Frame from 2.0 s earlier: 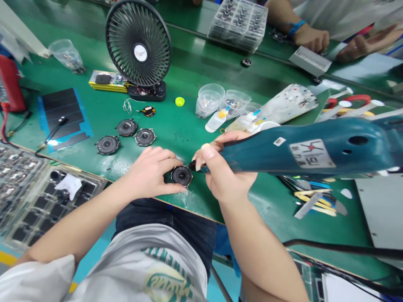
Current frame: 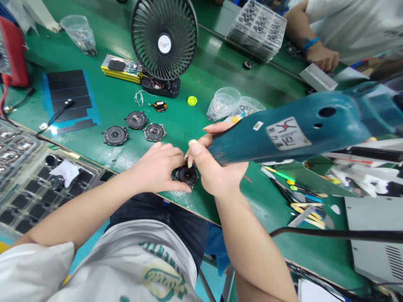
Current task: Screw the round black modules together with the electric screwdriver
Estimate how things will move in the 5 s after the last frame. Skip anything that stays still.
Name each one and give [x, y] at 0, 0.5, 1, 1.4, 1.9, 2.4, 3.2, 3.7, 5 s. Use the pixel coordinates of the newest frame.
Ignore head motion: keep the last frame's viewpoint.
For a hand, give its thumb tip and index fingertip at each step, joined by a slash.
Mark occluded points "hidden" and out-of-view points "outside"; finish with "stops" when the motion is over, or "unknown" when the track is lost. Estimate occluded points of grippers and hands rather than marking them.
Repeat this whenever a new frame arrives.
teal electric screwdriver: [290, 134] [299, 143] [308, 152] [357, 180] [346, 169] [333, 164] [346, 175] [334, 165] [324, 174]
round black module: [187, 175] [187, 174] [186, 174] [182, 171] stops
left hand: [190, 190]/[185, 167] [190, 189]/[187, 167] [191, 190]/[186, 167] [191, 189]/[189, 159] [191, 184]/[190, 164] [190, 184]/[190, 164] [192, 190]/[184, 160] [189, 182]/[186, 162] [190, 182]/[185, 162]

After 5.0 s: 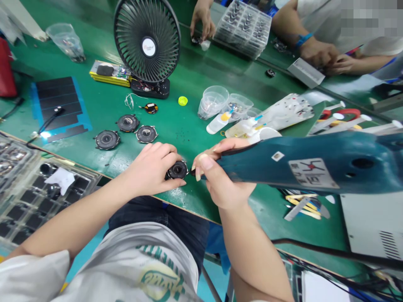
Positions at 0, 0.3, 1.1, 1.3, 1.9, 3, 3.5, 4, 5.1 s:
teal electric screwdriver: [302, 164] [294, 171] [331, 154] [283, 141] [279, 138] hidden hidden hidden [270, 141]
round black module: [178, 169] [178, 169] [177, 170] [177, 168] [162, 160] [129, 150] stops
round black module: [54, 190] [54, 190] [54, 190] [54, 190] [54, 190] [54, 190] [43, 186] [12, 175] [186, 177]
left hand: [184, 181]/[179, 162] [183, 179]/[180, 162] [182, 184]/[181, 161] [179, 178]/[179, 160] [160, 165]/[162, 150] [41, 183]/[33, 182] [57, 183]/[50, 182] [23, 169]/[26, 163] [162, 174]/[170, 179]
right hand: [198, 156]/[212, 149] [190, 158]/[206, 155] [226, 135]/[245, 137] [220, 132]/[234, 134] [218, 133]/[230, 133] unknown

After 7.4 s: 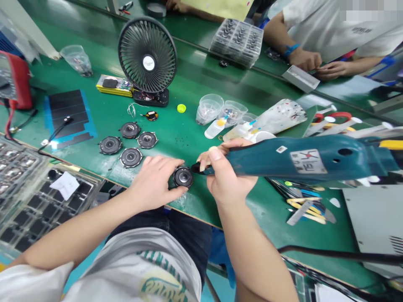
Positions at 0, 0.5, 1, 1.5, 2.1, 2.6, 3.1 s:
teal electric screwdriver: [301, 159] [301, 158] [290, 175] [241, 201] [238, 150] [265, 124] [260, 126]
left hand: [184, 185]/[183, 164] [184, 185]/[183, 165] [184, 186]/[183, 165] [180, 183]/[183, 167] [183, 186]/[179, 164] [234, 74]/[210, 100] [327, 49]/[307, 64]
right hand: [208, 145]/[224, 144] [208, 144]/[225, 144] [197, 159]/[212, 152] [182, 184]/[196, 173] [204, 149]/[206, 142] [235, 127]/[237, 129] [237, 131]/[241, 130]

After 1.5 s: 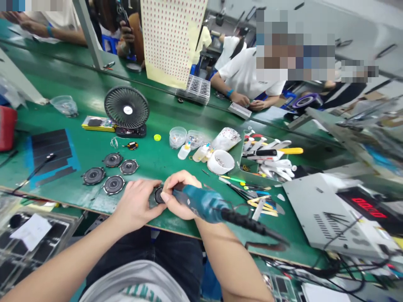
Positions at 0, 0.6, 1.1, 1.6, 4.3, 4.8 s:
teal electric screwdriver: [200, 202] [195, 165] [212, 146] [212, 147] [213, 160] [213, 161]
left hand: [160, 201]/[162, 186] [163, 203]/[158, 184] [181, 122]/[169, 136] [224, 109]/[216, 116] unknown
right hand: [158, 197]/[168, 187] [171, 168]/[174, 162] [193, 150]/[196, 151] [197, 152]/[200, 151] [187, 160]/[193, 159] [187, 160]/[191, 159]

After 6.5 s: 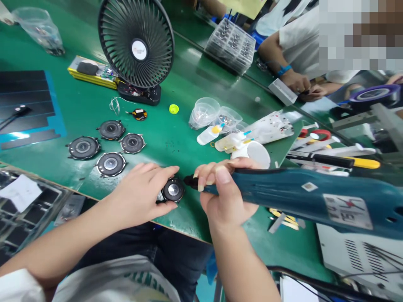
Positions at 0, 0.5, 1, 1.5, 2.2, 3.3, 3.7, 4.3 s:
teal electric screwdriver: [309, 196] [301, 190] [297, 190] [299, 193] [298, 189] [213, 172] [233, 183] [267, 196]
right hand: [214, 163]/[233, 164] [216, 164]/[233, 163] [217, 166]/[230, 164] [214, 168]/[230, 166] [214, 165]/[229, 163] [178, 174]/[205, 194] [189, 168]/[207, 189] [214, 172]/[221, 170]

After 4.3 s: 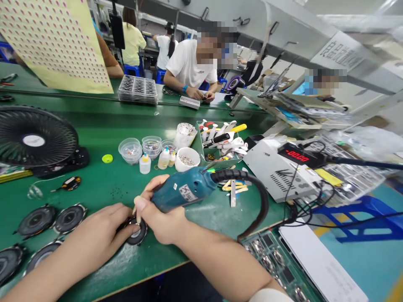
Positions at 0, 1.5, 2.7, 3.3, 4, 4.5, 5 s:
teal electric screwdriver: [181, 190] [191, 171] [189, 173] [179, 167] [163, 181] [191, 182] [190, 186]
round black module: [135, 230] [135, 231] [134, 221] [132, 223] [133, 224] [134, 225] [135, 220]
left hand: [136, 221]/[132, 224] [136, 249]/[139, 217] [138, 234]/[133, 210] [137, 236]/[134, 208] unknown
right hand: [132, 199]/[148, 190] [140, 181]/[151, 175] [137, 182]/[151, 176] [116, 192]/[131, 183] [116, 194]/[141, 200] [149, 181]/[161, 174] [146, 184]/[156, 177]

